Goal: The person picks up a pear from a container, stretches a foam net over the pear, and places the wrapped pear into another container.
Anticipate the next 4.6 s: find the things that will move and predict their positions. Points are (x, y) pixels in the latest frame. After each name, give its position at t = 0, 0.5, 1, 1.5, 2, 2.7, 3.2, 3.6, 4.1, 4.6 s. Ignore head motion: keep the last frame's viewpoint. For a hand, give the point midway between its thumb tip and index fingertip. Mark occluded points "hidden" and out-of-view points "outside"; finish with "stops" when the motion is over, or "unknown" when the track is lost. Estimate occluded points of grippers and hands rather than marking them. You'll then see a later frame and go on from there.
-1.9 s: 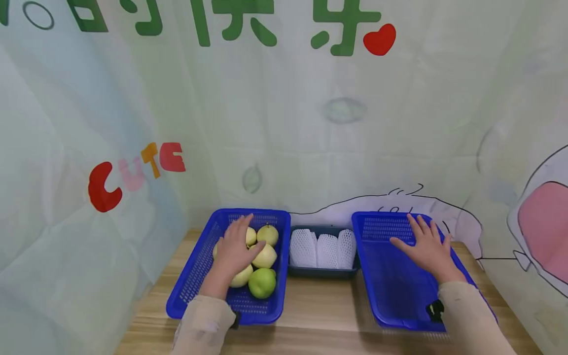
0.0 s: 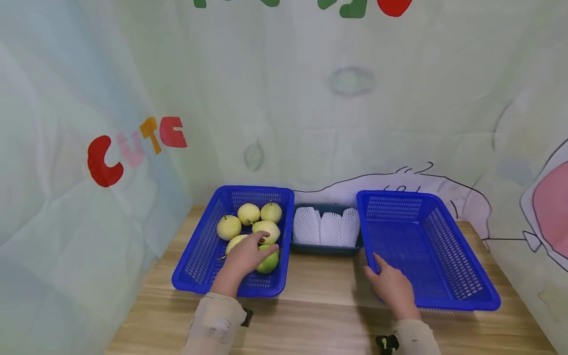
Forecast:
green pear: (268, 261) (268, 261) (268, 261) (268, 261) (268, 261) (267, 241) (273, 232) (280, 231) (290, 234) (312, 238)

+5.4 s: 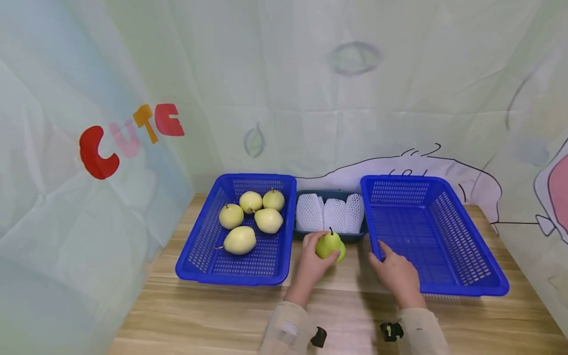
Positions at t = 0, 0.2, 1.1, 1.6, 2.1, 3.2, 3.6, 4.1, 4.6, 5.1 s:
green pear: (331, 248) (331, 255) (331, 261) stops
white foam net: (309, 212) (309, 212) (309, 212) (309, 212) (309, 212) (309, 212) (304, 211) (314, 194) (302, 228) (310, 230)
left hand: (322, 241) (322, 247) (322, 255) (316, 234) (282, 238) (282, 239) (282, 239) (284, 234) (289, 229) (289, 229)
right hand: (363, 246) (363, 246) (363, 246) (362, 246) (348, 223) (300, 205) (300, 213) (313, 192) (306, 223) (323, 222)

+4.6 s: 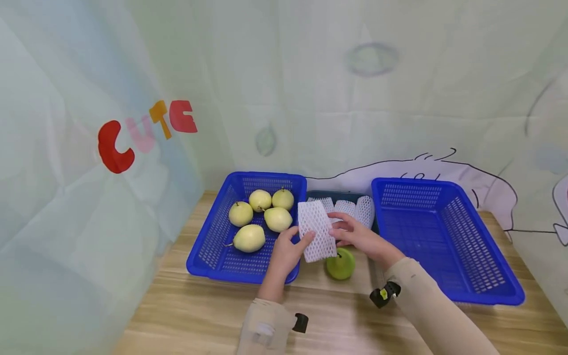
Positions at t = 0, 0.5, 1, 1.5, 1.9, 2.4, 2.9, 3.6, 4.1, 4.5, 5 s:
green pear: (340, 264) (340, 264) (340, 264) (336, 261) (337, 260) (340, 239) (328, 249) (324, 244) (321, 239) (317, 236) (317, 233)
white foam net: (316, 230) (324, 232) (309, 223) (316, 227) (317, 228) (313, 226) (284, 220) (285, 221) (288, 221) (295, 224) (305, 227)
left hand: (299, 229) (299, 230) (303, 228) (303, 229) (308, 232) (304, 231) (288, 222) (282, 220) (291, 223) (303, 228) (308, 233)
right hand: (316, 224) (333, 224) (327, 233) (323, 257) (324, 259) (325, 234) (316, 243) (313, 237) (309, 227) (314, 221) (313, 223)

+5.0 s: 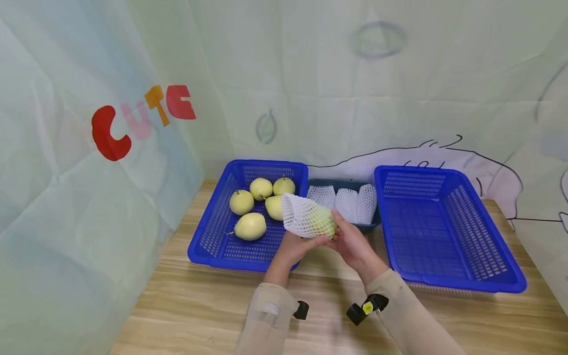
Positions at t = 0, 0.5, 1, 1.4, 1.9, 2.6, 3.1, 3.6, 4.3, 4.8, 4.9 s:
green pear: (319, 223) (318, 222) (318, 221) (318, 219) (319, 217) (325, 217) (344, 201) (370, 198) (397, 195) stops
white foam net: (307, 217) (313, 221) (318, 221) (318, 218) (318, 215) (325, 214) (346, 198) (372, 195) (397, 193) stops
left hand: (310, 223) (310, 223) (308, 224) (309, 223) (308, 223) (309, 228) (314, 233) stops
right hand: (315, 213) (316, 216) (320, 214) (322, 214) (315, 209) (313, 215) (332, 195) unknown

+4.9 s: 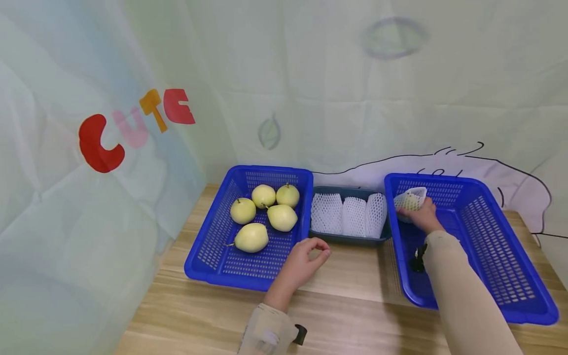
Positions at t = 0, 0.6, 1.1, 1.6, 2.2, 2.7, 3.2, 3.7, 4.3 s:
yellow pear: (251, 238) (251, 238) (251, 238) (251, 238) (251, 238) (251, 238) (261, 235) stops
right hand: (399, 204) (410, 187) (407, 188) (383, 232) (378, 229) stops

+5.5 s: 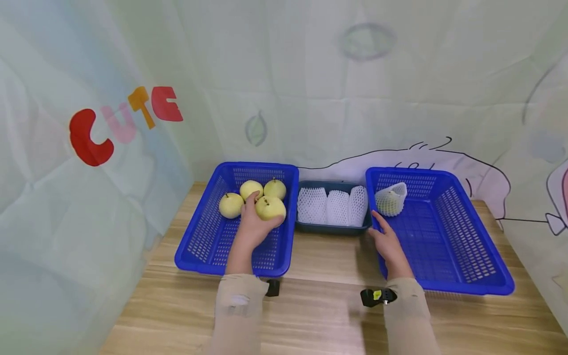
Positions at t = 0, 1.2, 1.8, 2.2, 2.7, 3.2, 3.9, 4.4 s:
yellow pear: (270, 209) (336, 238) (335, 251) stops
white foam net: (358, 205) (358, 205) (358, 205) (358, 205) (358, 205) (358, 205) (356, 196) (348, 188)
left hand: (260, 204) (325, 232) (325, 248) (323, 248) (306, 227) (280, 228) stops

